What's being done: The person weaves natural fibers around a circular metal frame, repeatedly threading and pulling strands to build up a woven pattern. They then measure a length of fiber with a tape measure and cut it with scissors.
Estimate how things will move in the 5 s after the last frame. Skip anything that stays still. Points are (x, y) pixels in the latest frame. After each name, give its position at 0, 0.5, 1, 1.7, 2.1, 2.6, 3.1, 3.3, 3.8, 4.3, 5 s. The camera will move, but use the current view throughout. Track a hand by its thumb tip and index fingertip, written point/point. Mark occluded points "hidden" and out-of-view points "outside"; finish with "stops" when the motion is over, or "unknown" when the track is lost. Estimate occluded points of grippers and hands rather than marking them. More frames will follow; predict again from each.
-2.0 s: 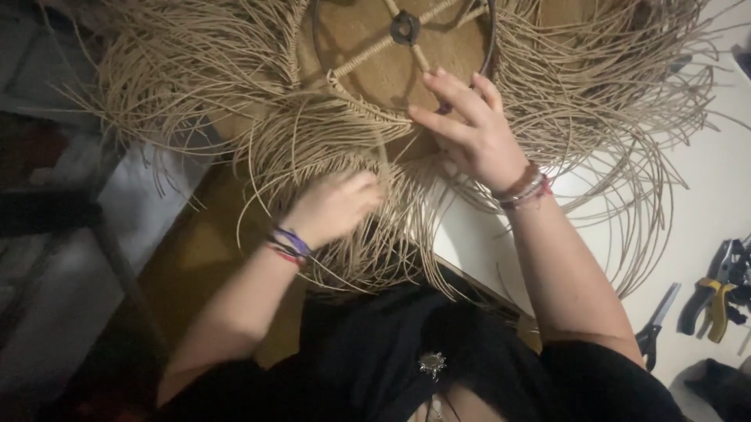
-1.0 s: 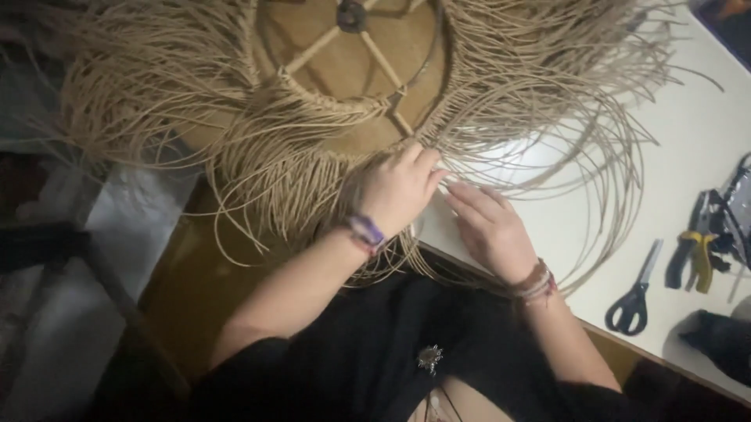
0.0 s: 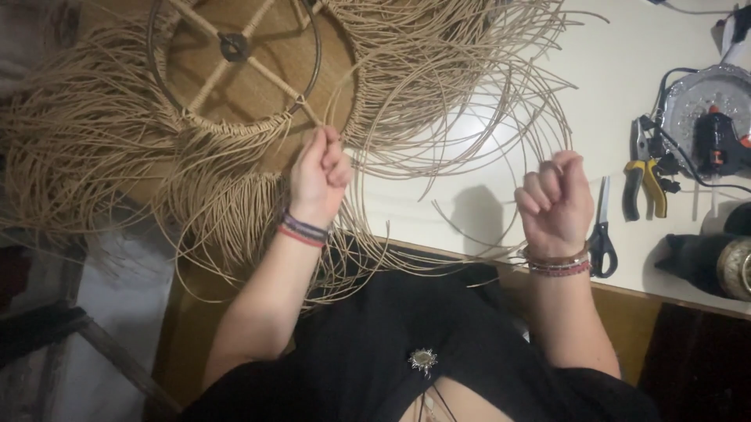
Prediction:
tan fiber strand: (469, 70) (452, 222) (455, 278) (458, 263) (468, 261) (439, 183) (437, 191) (440, 195) (436, 202) (422, 225) (411, 203)
left hand: (317, 128)/(328, 135) (444, 206)/(451, 189) (418, 94)/(432, 106) (410, 109)/(424, 116) (378, 94)/(394, 113) (436, 157)/(447, 148) (443, 163)/(460, 171) (427, 171)/(395, 113) (372, 205)/(387, 203) (434, 252)/(423, 176) (414, 222)/(411, 203)
right hand: (580, 159)/(560, 164) (472, 135)/(444, 138) (511, 170)/(488, 170) (452, 204)/(439, 225) (469, 204)/(452, 207) (438, 189)/(426, 198) (434, 194)/(434, 225) (442, 204)/(449, 227) (484, 211)/(479, 220) (429, 235)/(432, 233) (422, 211)/(410, 200)

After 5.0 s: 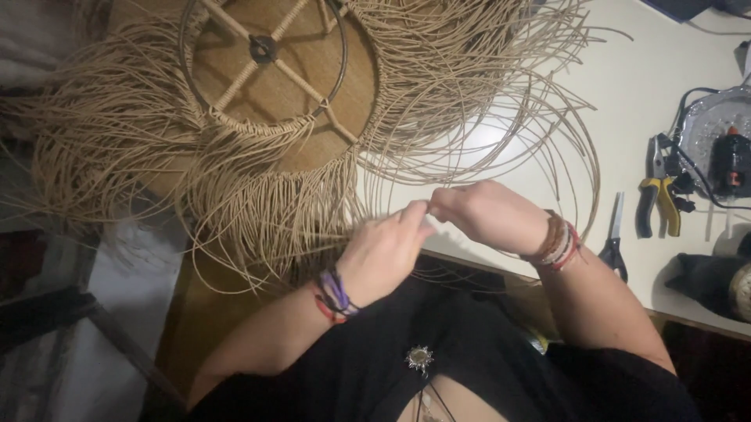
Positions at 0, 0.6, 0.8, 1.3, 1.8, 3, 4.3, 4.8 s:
tan fiber strand: (428, 207) (401, 206) (381, 203) (298, 113) (301, 118) (337, 121) (318, 174) (326, 146)
left hand: (432, 227)/(428, 208) (388, 207)/(396, 210) (371, 203)/(376, 194) (321, 177)/(324, 148) (337, 154)/(335, 132) (343, 108)/(338, 121) (256, 214)/(256, 206) (302, 123)/(330, 150)
right hand: (438, 216)/(426, 205) (424, 217)/(422, 214) (411, 203)/(405, 205) (335, 102)/(333, 107) (330, 111)/(325, 110) (360, 137)/(362, 134) (349, 149)/(343, 154) (348, 139)/(341, 136)

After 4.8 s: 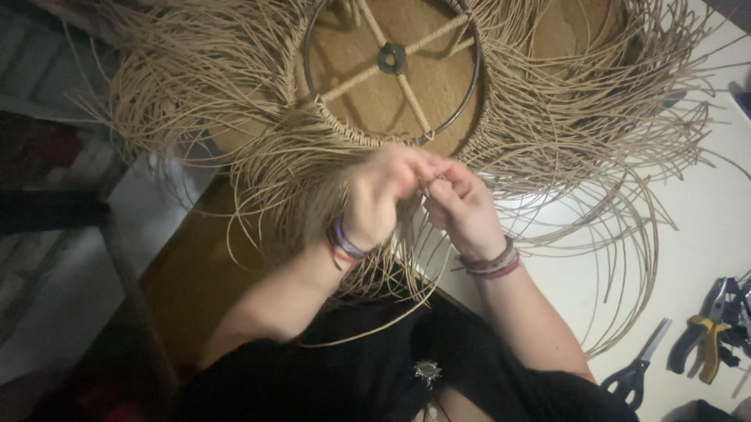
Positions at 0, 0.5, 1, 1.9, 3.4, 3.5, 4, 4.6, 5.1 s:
tan fiber strand: (428, 199) (412, 138) (408, 185) (314, 181) hidden hidden hidden hidden hidden
tan fiber strand: hidden hidden hidden hidden (548, 349) (549, 366) (526, 315) (505, 293) (511, 300)
left hand: (409, 162)/(419, 192) (338, 29)/(340, 83) (453, 214)/(446, 228) (406, 258)/(426, 254) (487, 357)/(486, 360) (507, 349)/(517, 337) (421, 157)/(449, 171) (513, 240)/(540, 232) (502, 265)/(468, 187)
right hand: (432, 180)/(425, 172) (432, 183)/(438, 194) (406, 197)/(396, 187) (499, 229)/(488, 222) (596, 294)/(572, 293) (576, 308)/(548, 308) (570, 332)/(550, 334) (511, 311)/(495, 307) (526, 318)/(513, 321)

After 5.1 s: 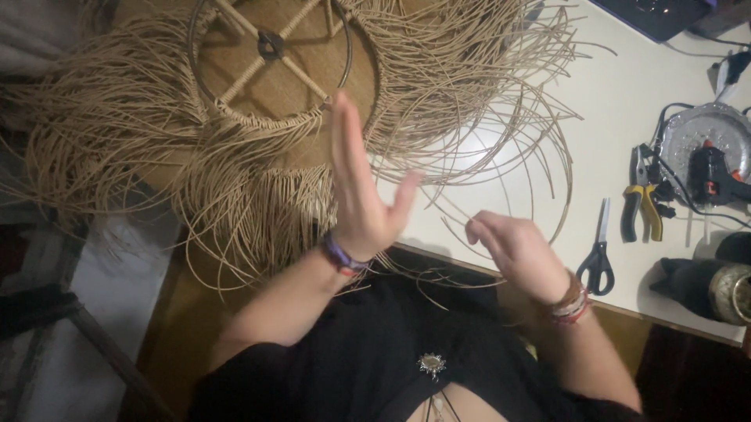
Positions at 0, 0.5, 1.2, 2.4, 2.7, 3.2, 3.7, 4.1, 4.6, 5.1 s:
tan fiber strand: (458, 217) (449, 226) (409, 216) (323, 108) (324, 116) (338, 114) (355, 120) (338, 130) (327, 165) (315, 125)
left hand: (411, 167)/(350, 104) (357, 230)/(371, 232) (371, 227)/(379, 227) (335, 167)/(346, 145) (342, 148)/(336, 140) (342, 153)/(341, 160) (341, 104)/(341, 115) outside (259, 202)/(268, 185) (289, 93)/(320, 130)
right hand: (474, 226)/(468, 235) (514, 240)/(513, 246) (448, 215)/(433, 204) (346, 111)/(341, 103) (320, 94)/(327, 98) (338, 113)/(333, 60) (356, 141)/(368, 139) (346, 146)/(344, 151) (347, 131)/(349, 144) (350, 123)/(349, 124)

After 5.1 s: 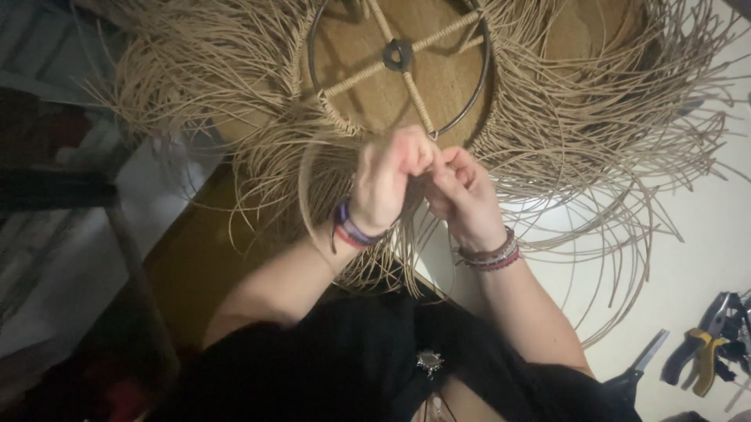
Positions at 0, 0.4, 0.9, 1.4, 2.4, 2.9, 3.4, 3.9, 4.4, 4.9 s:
tan fiber strand: (405, 164) (418, 140) (382, 177) (286, 215) hidden hidden hidden hidden hidden hidden
tan fiber strand: hidden hidden hidden hidden (580, 197) (524, 334) (517, 343) (512, 307) (479, 372) (451, 392)
left hand: (397, 134)/(410, 177) (342, 23)/(344, 79) (431, 204)/(447, 226) (280, 221)/(294, 212) (434, 148)/(451, 177) (403, 252)/(414, 266) (482, 235)/(510, 259) (501, 274)/(548, 257) (498, 289)/(484, 320) (518, 279)/(532, 293)
right hand: (438, 170)/(436, 167) (437, 172)/(445, 188) (399, 202)/(395, 204) (436, 254)/(427, 245) (665, 350)/(648, 362) (637, 317)/(611, 315) (539, 332)/(518, 342) (519, 326)/(506, 312) (579, 333)/(545, 325) (493, 327)/(475, 332)

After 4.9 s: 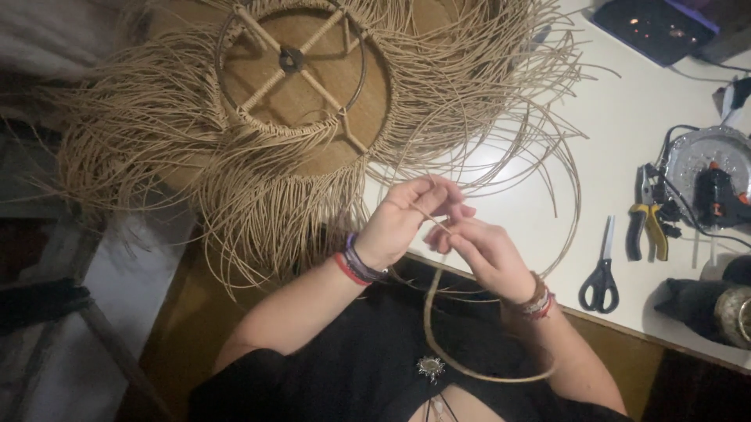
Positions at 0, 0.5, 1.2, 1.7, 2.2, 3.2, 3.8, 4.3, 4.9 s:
tan fiber strand: (432, 305) (417, 299) (420, 304) (470, 297) (429, 213) (403, 211) (361, 230) (343, 123) (314, 104)
left hand: (445, 182)/(463, 191) (436, 177)/(464, 189) (431, 166)/(459, 178) (459, 195)/(449, 143) (342, 195)/(361, 202) (328, 218)/(340, 221) (270, 249)/(273, 261) (347, 170)/(361, 156) (356, 174)/(354, 172)
right hand: (446, 235)/(435, 249) (459, 225)/(449, 237) (436, 195)/(427, 203) (442, 201)/(438, 221) (489, 232)/(498, 254) (477, 210)/(470, 212) (461, 224)/(447, 214) (378, 121)/(367, 120) (339, 97)/(334, 99)

